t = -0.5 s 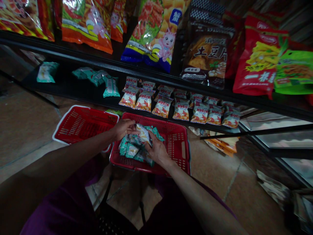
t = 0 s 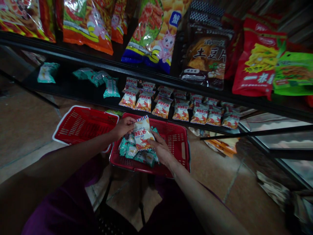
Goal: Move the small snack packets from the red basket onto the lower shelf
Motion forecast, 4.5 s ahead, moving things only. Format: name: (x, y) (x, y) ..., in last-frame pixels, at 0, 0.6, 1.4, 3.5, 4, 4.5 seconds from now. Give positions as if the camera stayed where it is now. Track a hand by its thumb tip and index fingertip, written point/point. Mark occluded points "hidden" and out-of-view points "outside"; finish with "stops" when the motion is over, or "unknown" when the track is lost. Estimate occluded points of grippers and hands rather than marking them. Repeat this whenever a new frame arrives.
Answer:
small white and orange snack packet: (142, 134) (143, 135) (140, 134) (135, 115) (130, 101) (129, 98)
left hand: (136, 126)/(136, 123) (134, 123)/(133, 122) (134, 121)/(131, 124) (135, 119)/(131, 115) (129, 108)/(125, 100) (128, 104)/(124, 98)
right hand: (148, 140)/(148, 131) (150, 140)/(147, 134) (145, 136)/(143, 136) (135, 122)/(135, 119) (131, 105)/(132, 103) (132, 97)/(131, 96)

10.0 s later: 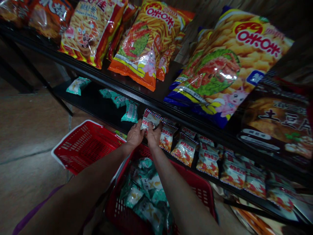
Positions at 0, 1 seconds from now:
left hand: (144, 129)/(142, 120) (141, 138)/(145, 124)

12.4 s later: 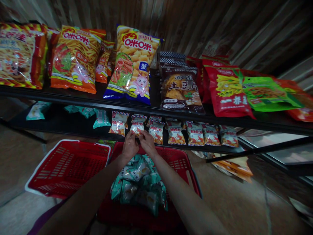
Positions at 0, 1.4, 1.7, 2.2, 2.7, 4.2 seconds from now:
left hand: (135, 141)/(137, 134) (116, 132)/(116, 122) (123, 126)/(124, 115) (125, 124)/(124, 116) (125, 125)/(124, 116) (122, 128)/(122, 119)
right hand: (141, 135)/(138, 132) (128, 143)/(124, 137) (133, 140)/(128, 134) (137, 124)/(135, 119) (138, 127)/(136, 122) (122, 129)/(123, 122)

